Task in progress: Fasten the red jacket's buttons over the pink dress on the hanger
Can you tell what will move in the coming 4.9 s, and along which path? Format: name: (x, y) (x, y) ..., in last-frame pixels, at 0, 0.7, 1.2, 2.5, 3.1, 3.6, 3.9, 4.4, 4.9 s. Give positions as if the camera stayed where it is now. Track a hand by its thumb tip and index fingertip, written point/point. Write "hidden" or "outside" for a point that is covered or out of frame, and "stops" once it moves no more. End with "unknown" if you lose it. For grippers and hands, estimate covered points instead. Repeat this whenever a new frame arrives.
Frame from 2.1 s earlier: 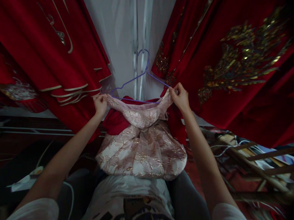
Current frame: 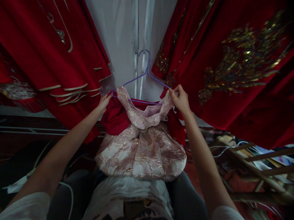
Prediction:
pink brocade dress: (142, 145) (142, 147) (144, 146) (143, 155) stops
red jacket: (119, 117) (133, 104) (137, 101) (144, 100) (145, 100) (145, 105) stops
left hand: (113, 93)/(114, 93) (142, 94)/(140, 93) (140, 88)/(137, 89) (139, 89)/(137, 89) (141, 90)/(138, 89) (141, 96)/(140, 94) (144, 104)/(144, 102) (142, 105)/(142, 102) (144, 106)/(144, 104)
right hand: (170, 89)/(172, 93) (169, 91)/(173, 97) (164, 82)/(163, 97) (185, 95)/(184, 94) (168, 83)/(170, 89) (145, 91)/(147, 91) (146, 92)/(149, 93) (147, 103)/(148, 100) (147, 103)/(147, 101)

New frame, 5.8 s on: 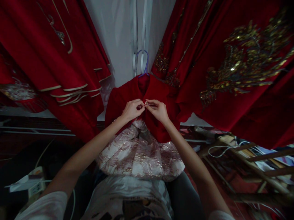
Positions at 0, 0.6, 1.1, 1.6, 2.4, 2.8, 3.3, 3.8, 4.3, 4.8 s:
left hand: (144, 107)/(144, 108) (142, 109)/(146, 106) (144, 112)/(145, 109) (146, 111)/(146, 109) (134, 113)/(132, 121) (134, 114)/(134, 114) (134, 115)/(134, 116) (129, 119)/(127, 109) (124, 121)/(125, 121) (125, 124)/(123, 126)
right hand: (146, 106)/(145, 100) (148, 114)/(149, 101) (144, 116)/(148, 104) (146, 115)/(146, 113) (139, 118)/(142, 117) (132, 125)/(135, 120) (134, 123)/(137, 121) stops

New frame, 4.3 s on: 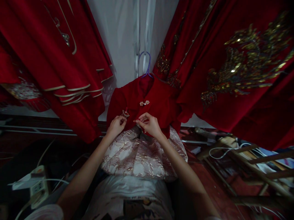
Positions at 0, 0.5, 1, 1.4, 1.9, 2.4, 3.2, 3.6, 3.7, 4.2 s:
left hand: (125, 121)/(127, 121) (127, 124)/(125, 126) (132, 122)/(131, 122) (134, 123)/(133, 121) (126, 114)/(124, 111) (126, 112)/(125, 110) (128, 113)/(127, 112) (131, 126)/(129, 124) (131, 128)/(130, 126) (130, 130)/(132, 127)
right hand: (136, 121)/(139, 120) (136, 121)/(139, 120) (134, 123)/(136, 121) (135, 121)/(137, 120) (136, 121)/(138, 120) (131, 114)/(133, 113) (131, 110)/(131, 110) (142, 125)/(141, 125) (142, 129)/(142, 126) (136, 129)/(140, 128)

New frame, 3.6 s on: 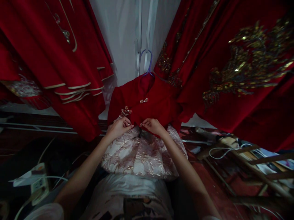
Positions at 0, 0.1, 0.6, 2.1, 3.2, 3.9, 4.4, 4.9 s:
left hand: (132, 125)/(130, 123) (132, 127)/(130, 125) (131, 129)/(132, 126) (129, 125)/(130, 120) (133, 128)/(132, 128) (132, 111)/(131, 113) (131, 109)/(133, 112) (127, 108)/(128, 109)
right hand: (143, 124)/(142, 124) (142, 128)/(142, 125) (137, 128)/(140, 127) (137, 122)/(140, 120) (135, 129)/(136, 127) (143, 132)/(143, 129) (141, 133)/(142, 130) (140, 134)/(142, 130)

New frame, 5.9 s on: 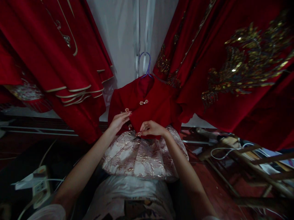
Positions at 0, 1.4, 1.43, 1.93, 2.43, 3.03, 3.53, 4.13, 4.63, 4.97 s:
pink brocade dress: (144, 156) (144, 156) (144, 156) (144, 156) (144, 156) (142, 144) (142, 143) (143, 149) (146, 146) (145, 147)
red jacket: (145, 107) (147, 108) (147, 108) (146, 107) (145, 94) (146, 110) stops
left hand: (130, 114)/(130, 112) (147, 106)/(146, 104) (147, 105)/(146, 103) (141, 106)/(141, 106) (123, 96)/(123, 94) (120, 92)/(122, 92) (117, 91)/(118, 91) (130, 105)/(131, 106) (145, 113)/(145, 113) (141, 116)/(142, 117)
right hand: (140, 135)/(141, 132) (144, 122)/(144, 122) (145, 121)/(144, 121) (137, 94)/(149, 90) (163, 92)/(170, 92) (179, 88)/(177, 91) (182, 91)/(180, 91) (173, 111)/(171, 112) (188, 102)/(185, 102) (191, 104)/(189, 103)

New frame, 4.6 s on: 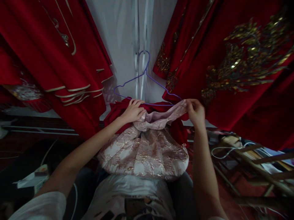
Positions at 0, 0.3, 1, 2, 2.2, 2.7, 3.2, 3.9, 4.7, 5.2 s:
red jacket: (145, 110) (145, 110) (145, 110) (145, 110) (145, 110) (145, 110) (145, 110) (115, 115) (134, 102) (139, 106)
left hand: (144, 112)/(144, 113) (140, 116)/(141, 116) (142, 116)/(142, 117) (109, 96)/(111, 97) (106, 98)/(109, 99) (116, 88)/(118, 89) (113, 96)/(116, 94) (104, 89)/(105, 91) (146, 110)/(138, 113) (142, 88)/(137, 78)
right hand: (187, 101)/(185, 101) (190, 103)/(188, 102) (187, 99)/(184, 99) (169, 88)/(169, 89) (169, 88)/(169, 88) (169, 88)/(169, 88) (168, 89)/(168, 89) (168, 89)/(168, 90) (164, 86)/(169, 94) (157, 81)/(156, 92)

